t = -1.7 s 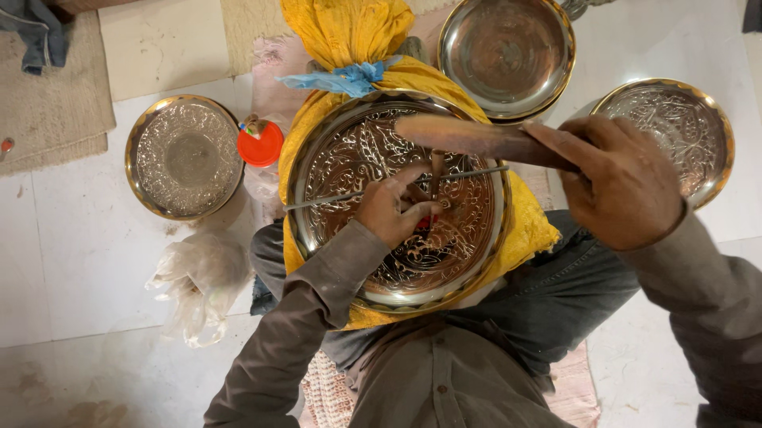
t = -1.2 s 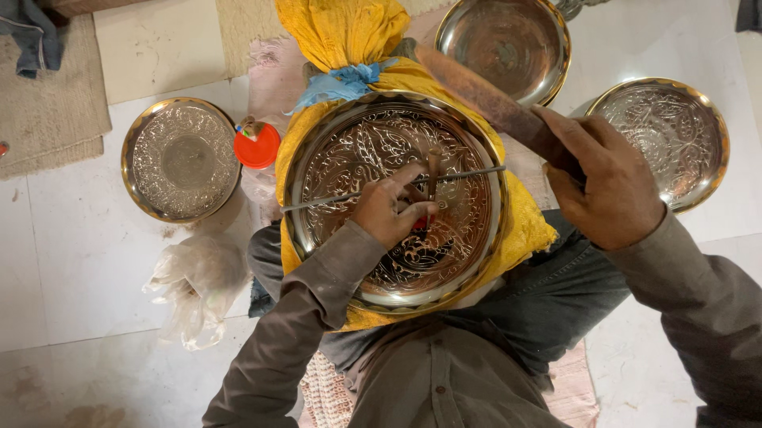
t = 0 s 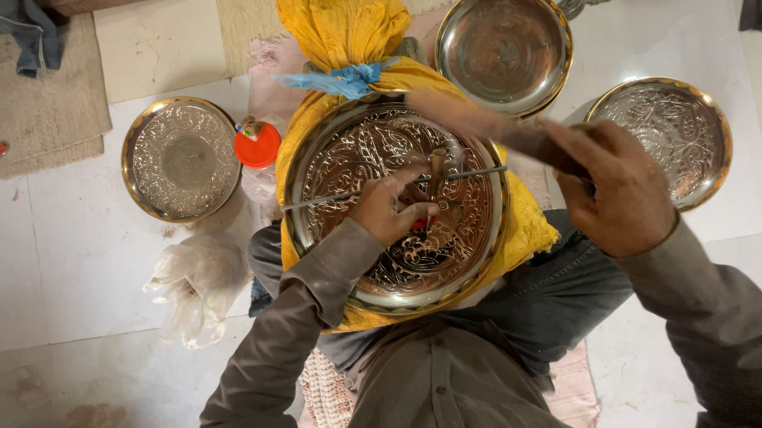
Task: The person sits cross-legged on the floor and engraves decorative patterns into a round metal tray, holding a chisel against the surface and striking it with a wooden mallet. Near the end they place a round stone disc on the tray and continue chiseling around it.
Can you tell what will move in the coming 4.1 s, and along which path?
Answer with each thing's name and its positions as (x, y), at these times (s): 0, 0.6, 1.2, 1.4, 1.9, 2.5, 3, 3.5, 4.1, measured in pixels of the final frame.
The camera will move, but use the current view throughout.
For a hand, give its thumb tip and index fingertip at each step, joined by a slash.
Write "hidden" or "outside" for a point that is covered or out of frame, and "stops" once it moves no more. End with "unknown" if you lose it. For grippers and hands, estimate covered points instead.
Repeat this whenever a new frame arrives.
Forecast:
wooden mallet: (498, 128) (491, 144) (498, 134) (519, 107) (500, 134) (519, 124) (510, 136) (533, 115) (536, 113)
right hand: (565, 174)/(550, 121) (561, 175)/(538, 131) (551, 184)/(540, 137) (554, 180)/(559, 121) (553, 187)/(543, 136) (560, 182)/(561, 128) (558, 183)/(555, 131) (560, 183)/(568, 127) (561, 190)/(571, 128)

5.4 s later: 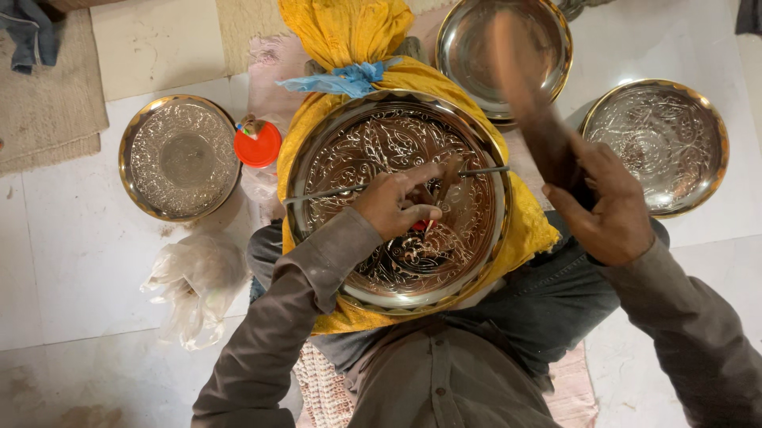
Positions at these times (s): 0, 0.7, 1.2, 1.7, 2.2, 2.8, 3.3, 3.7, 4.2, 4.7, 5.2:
wooden mallet: (536, 109) (551, 102) (519, 137) (535, 107) (508, 129) (499, 125) (488, 145) (489, 155) (510, 119) (504, 124) (487, 152)
right hand: (554, 192)/(565, 132) (555, 186)/(580, 127) (556, 185)/(553, 130) (557, 189)/(572, 127) (547, 194)/(551, 136) (537, 186)/(538, 124) (542, 187)/(525, 140) (549, 195)/(526, 147) (543, 186)/(548, 127) (535, 183)/(534, 127) (547, 189)/(526, 144)

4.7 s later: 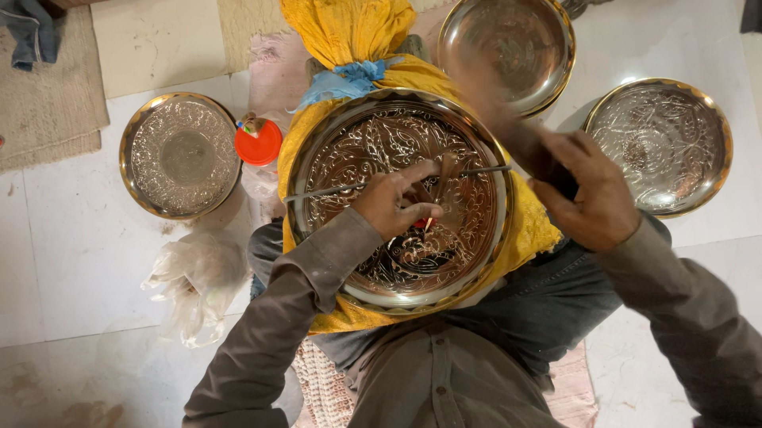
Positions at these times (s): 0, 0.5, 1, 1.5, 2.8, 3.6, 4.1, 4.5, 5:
wooden mallet: (506, 122) (489, 151) (519, 101) (519, 106) (487, 108) (472, 138) (478, 134) (505, 107) (488, 134)
small metal chisel: (442, 184) (442, 185) (440, 183) (440, 185) (426, 181) stops
left hand: (440, 213)/(442, 165) (438, 217)/(442, 169) (438, 211)/(444, 162) (440, 212)/(444, 167) (430, 211)/(430, 172) (431, 209)/(419, 163) (430, 210)/(426, 167) (430, 213)/(430, 172) (430, 213)/(433, 171)
right hand: (536, 182)/(536, 126) (548, 189)/(528, 143) (547, 180)/(557, 117) (545, 175)/(552, 112) (517, 171)/(522, 114) (533, 161)/(503, 121) (545, 164)/(517, 119) (536, 166)/(535, 107) (548, 171)/(528, 125)

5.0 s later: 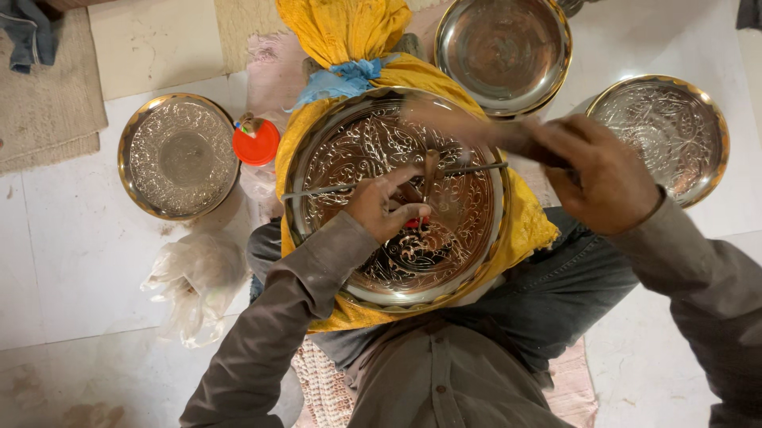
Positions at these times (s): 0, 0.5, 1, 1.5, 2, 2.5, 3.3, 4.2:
wooden mallet: (486, 132) (485, 145) (501, 131) (529, 111) (509, 119) (492, 146) (531, 150) (503, 146)
small metal chisel: (429, 182) (430, 184) (431, 184) (432, 186) (425, 183) (424, 179) (443, 181) (446, 186)
left hand: (428, 212)/(432, 170) (432, 214)/(433, 172) (430, 216)/(436, 170) (430, 215)/(437, 169) (426, 211)/(429, 171) (428, 206)/(430, 172) (446, 213)/(448, 170) (448, 216)/(447, 171)
right hand: (546, 169)/(526, 123) (552, 167)/(527, 125) (550, 176)/(540, 121) (550, 175)/(555, 121) (549, 171)/(545, 113) (553, 174)/(534, 130) (565, 206)/(570, 150) (567, 173)/(543, 134)

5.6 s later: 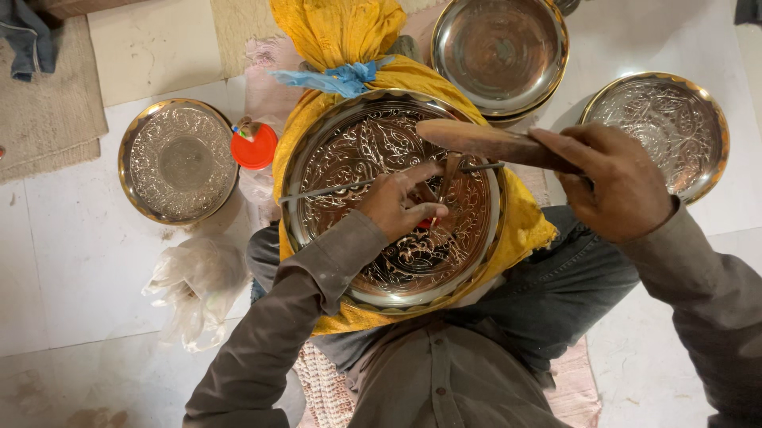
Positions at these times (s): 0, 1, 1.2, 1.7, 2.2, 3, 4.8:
right hand: (556, 174)/(535, 131) (560, 179)/(544, 136) (560, 175)/(540, 136) (563, 180)/(543, 138) (575, 181)/(557, 139) (551, 182)/(538, 138) (555, 236)/(569, 217)

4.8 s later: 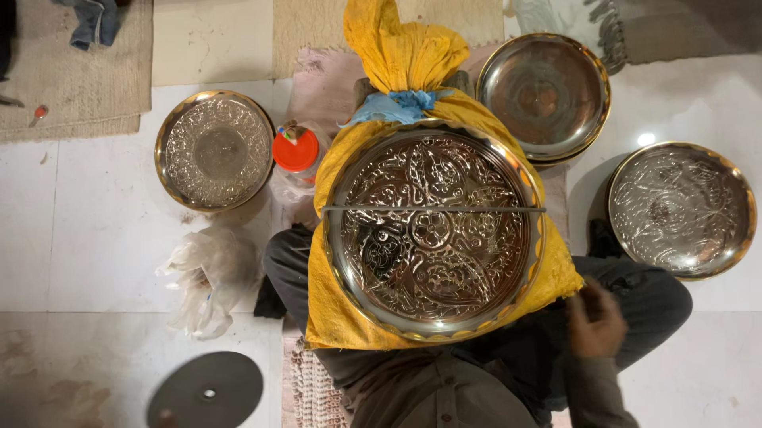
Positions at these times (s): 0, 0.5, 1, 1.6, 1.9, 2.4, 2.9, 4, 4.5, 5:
small metal chisel: hidden (300, 237) (374, 209) (382, 157) (376, 130) (375, 172) (379, 239) (444, 276) (454, 268) (458, 267)
round grey stone disc: (206, 394) (411, 269) (445, 272) (453, 264) (453, 264) (452, 266) (452, 267) (426, 238) stops
thin metal clamp rod: (433, 209) (433, 209) (433, 209) (443, 187) (447, 166) (443, 195) (432, 194) stops
right hand: (568, 284)/(585, 268) (500, 285)/(510, 246) (508, 264)/(528, 224) (518, 212)/(528, 184) (523, 179)/(523, 166) (455, 344)/(472, 253) (474, 276)/(518, 224) (465, 288)/(477, 245) (469, 297)/(457, 264) (477, 284)/(467, 264)

